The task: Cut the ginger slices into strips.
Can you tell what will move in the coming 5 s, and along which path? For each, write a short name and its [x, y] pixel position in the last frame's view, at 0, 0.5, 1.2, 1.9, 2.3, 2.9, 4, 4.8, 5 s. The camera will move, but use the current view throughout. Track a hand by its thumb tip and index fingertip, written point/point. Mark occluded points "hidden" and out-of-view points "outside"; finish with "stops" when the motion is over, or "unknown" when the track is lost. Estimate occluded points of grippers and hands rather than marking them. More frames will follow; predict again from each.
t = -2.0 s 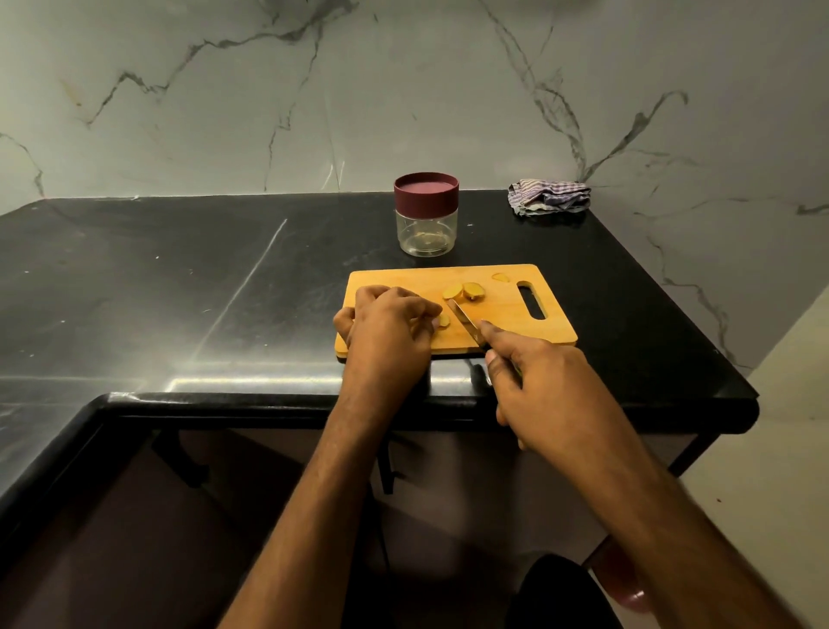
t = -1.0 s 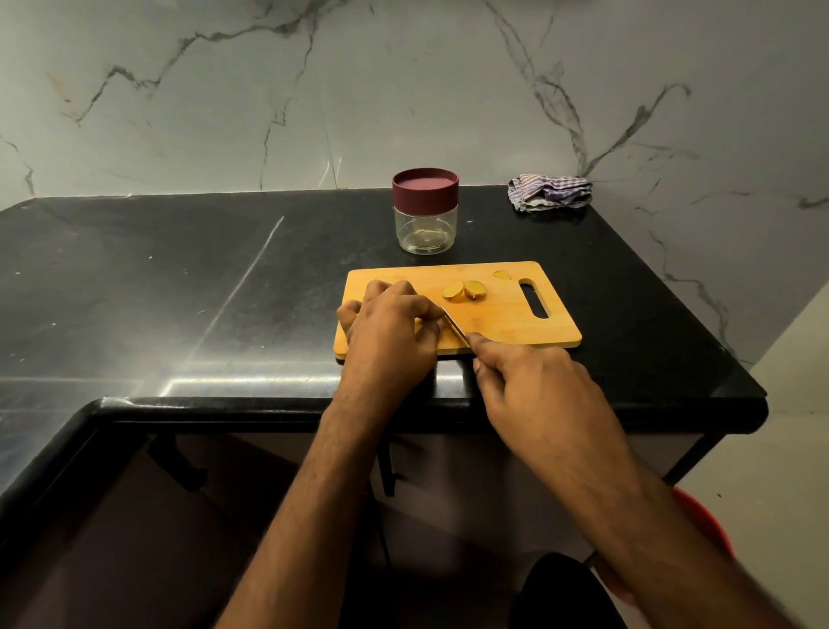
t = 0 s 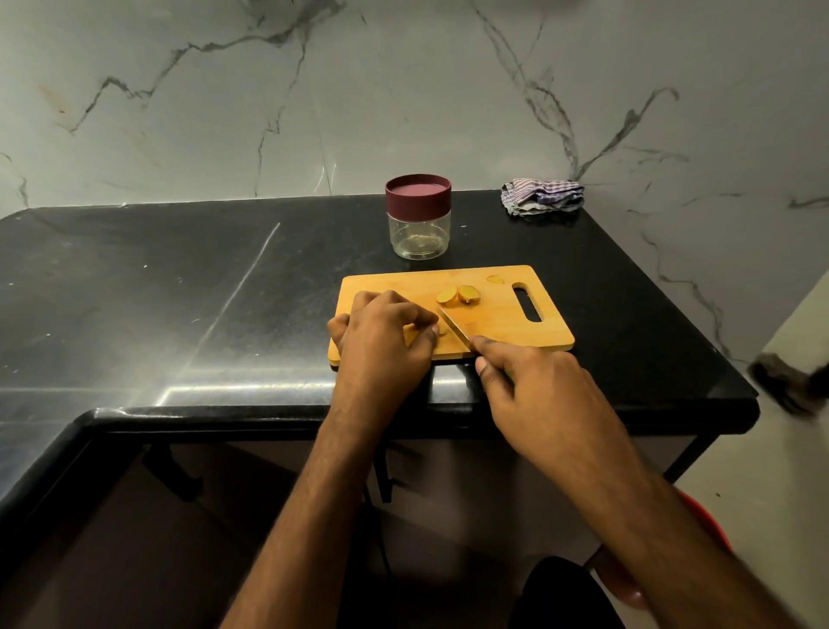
green-handled knife: [466, 341] [453, 336] [471, 337] [447, 333] [470, 351] [473, 344] [472, 340] [453, 344] [453, 345]
right hand: [476, 351]/[468, 317] [464, 341]/[453, 319] [480, 348]/[471, 315] [461, 342]/[447, 318] [483, 365]/[474, 332] [481, 350]/[474, 323] [478, 349]/[471, 321] [461, 352]/[453, 320] [459, 356]/[451, 323]

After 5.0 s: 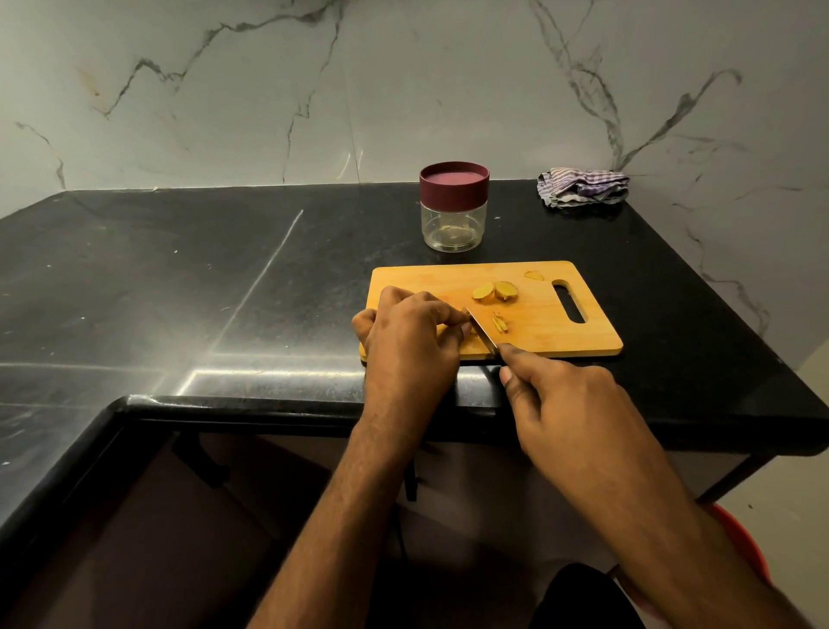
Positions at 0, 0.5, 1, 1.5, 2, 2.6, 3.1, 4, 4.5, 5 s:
green-handled knife: [492, 346] [491, 349] [507, 351] [492, 344] [480, 330] [509, 351] [497, 350] [472, 329] [507, 351] [500, 347]
left hand: [466, 318]/[466, 309] [465, 318]/[466, 314] [470, 320]/[489, 313] [462, 319]/[468, 316] [462, 318]/[467, 313] [464, 316]/[472, 309] [462, 317]/[465, 297] [461, 320]/[466, 316] [466, 316]/[472, 307] [468, 320]/[494, 317]
right hand: [500, 359]/[490, 322] [498, 363]/[487, 330] [517, 361]/[509, 321] [500, 351]/[491, 319] [495, 350]/[481, 331] [517, 366]/[513, 320] [503, 355]/[496, 328] [496, 359]/[479, 307] [521, 361]/[510, 319] [506, 351]/[497, 314]

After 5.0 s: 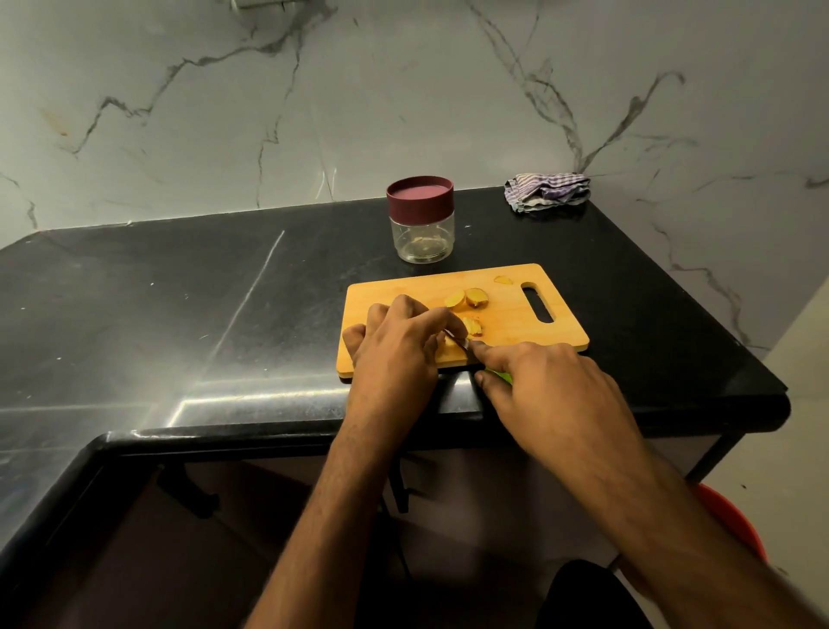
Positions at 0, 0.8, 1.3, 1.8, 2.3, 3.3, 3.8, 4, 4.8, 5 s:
green-handled knife: [471, 353] [460, 348] [461, 348] [447, 336] [477, 353] [462, 348] stops
left hand: [442, 329]/[466, 325] [436, 327]/[442, 324] [436, 329]/[440, 322] [434, 330]/[441, 327] [437, 330]/[442, 325] [440, 323]/[441, 316] [434, 324]/[437, 321] stops
right hand: [477, 357]/[468, 321] [467, 352]/[456, 319] [468, 355]/[456, 318] [462, 348]/[445, 319] [486, 366]/[478, 324] [466, 353]/[457, 320] [466, 356]/[456, 325] [465, 361]/[455, 330] [463, 358]/[452, 328] [460, 353]/[449, 329]

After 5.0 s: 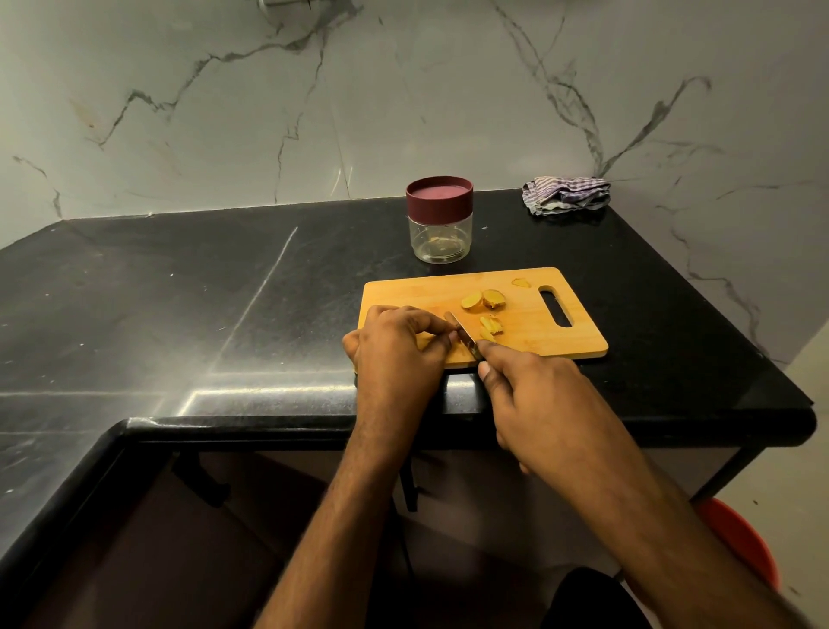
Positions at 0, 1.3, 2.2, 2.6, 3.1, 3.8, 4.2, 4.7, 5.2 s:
green-handled knife: [474, 349] [520, 335] [434, 325] [494, 315] [501, 304] [515, 295] [514, 296] [513, 294] [510, 303]
pile of ginger strips: [491, 328] [489, 331] [415, 331] [413, 329] [416, 317] hidden hidden hidden hidden
round ginger slice: [471, 301] [471, 301] [471, 301] [471, 301] [471, 301] [473, 301] [471, 304] [483, 321] [474, 325]
left hand: [453, 325]/[453, 324] [422, 322]/[439, 302] [398, 311]/[377, 287] [462, 328]/[405, 289] [444, 300]/[406, 298] [475, 300]/[467, 274] [463, 302]/[469, 277] [483, 313]/[482, 302] [479, 314]/[484, 305]
right hand: [479, 353]/[467, 329] [532, 347]/[522, 317] [437, 341]/[430, 319] [490, 322]/[479, 293] [505, 320]/[500, 288] [522, 305]/[518, 282] [522, 304]/[516, 284] [522, 306]/[516, 283] [520, 313]/[516, 287]

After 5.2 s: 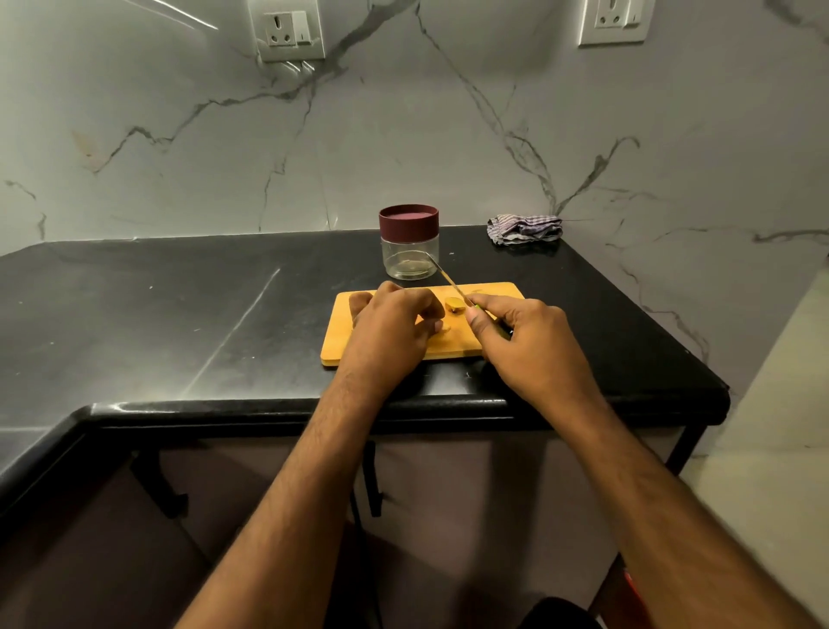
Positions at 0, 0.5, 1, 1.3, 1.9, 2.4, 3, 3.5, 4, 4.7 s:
green-handled knife: [465, 298] [491, 335] [489, 331] [485, 335] [479, 338] [472, 342] [466, 344] [462, 341] [466, 348] [462, 341]
left hand: [440, 314]/[446, 307] [432, 308]/[423, 300] [424, 318]/[439, 311] [414, 308]/[421, 298] [432, 313]/[423, 301] [429, 313]/[426, 311] stops
right hand: [473, 305]/[471, 286] [499, 332]/[483, 307] [503, 326]/[482, 309] [493, 330]/[475, 312] [486, 340]/[473, 317] [477, 346]/[466, 322] [474, 347]/[458, 326] [468, 342]/[456, 321] [481, 353]/[460, 333] [468, 342]/[455, 324]

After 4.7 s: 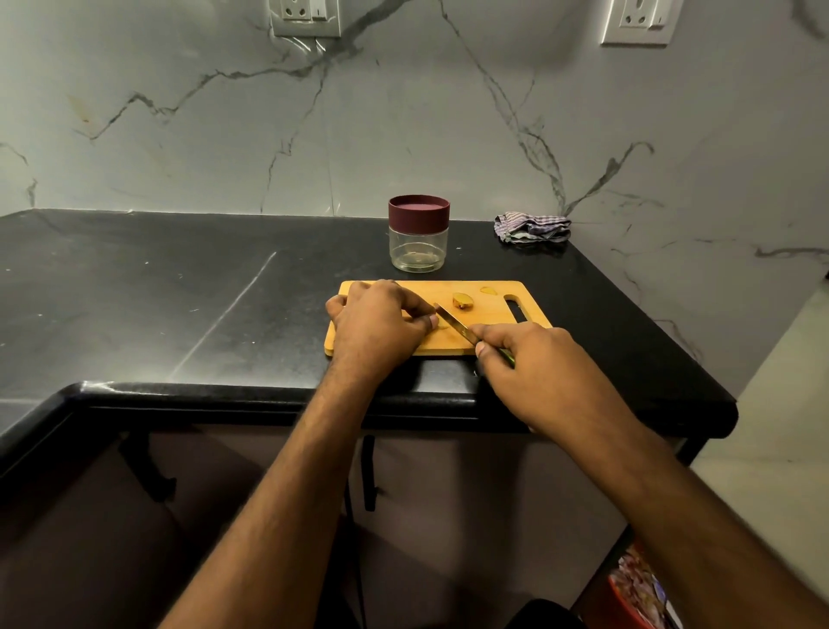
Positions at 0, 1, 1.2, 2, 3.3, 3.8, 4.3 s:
green-handled knife: [471, 337] [489, 359] [490, 347] [464, 337] [491, 351] [461, 335] [463, 337]
right hand: [478, 339]/[465, 319] [502, 365]/[484, 341] [502, 352]/[486, 326] [468, 339]/[456, 321] [503, 356]/[489, 332] [466, 338]/[456, 319] [466, 341]/[453, 322]

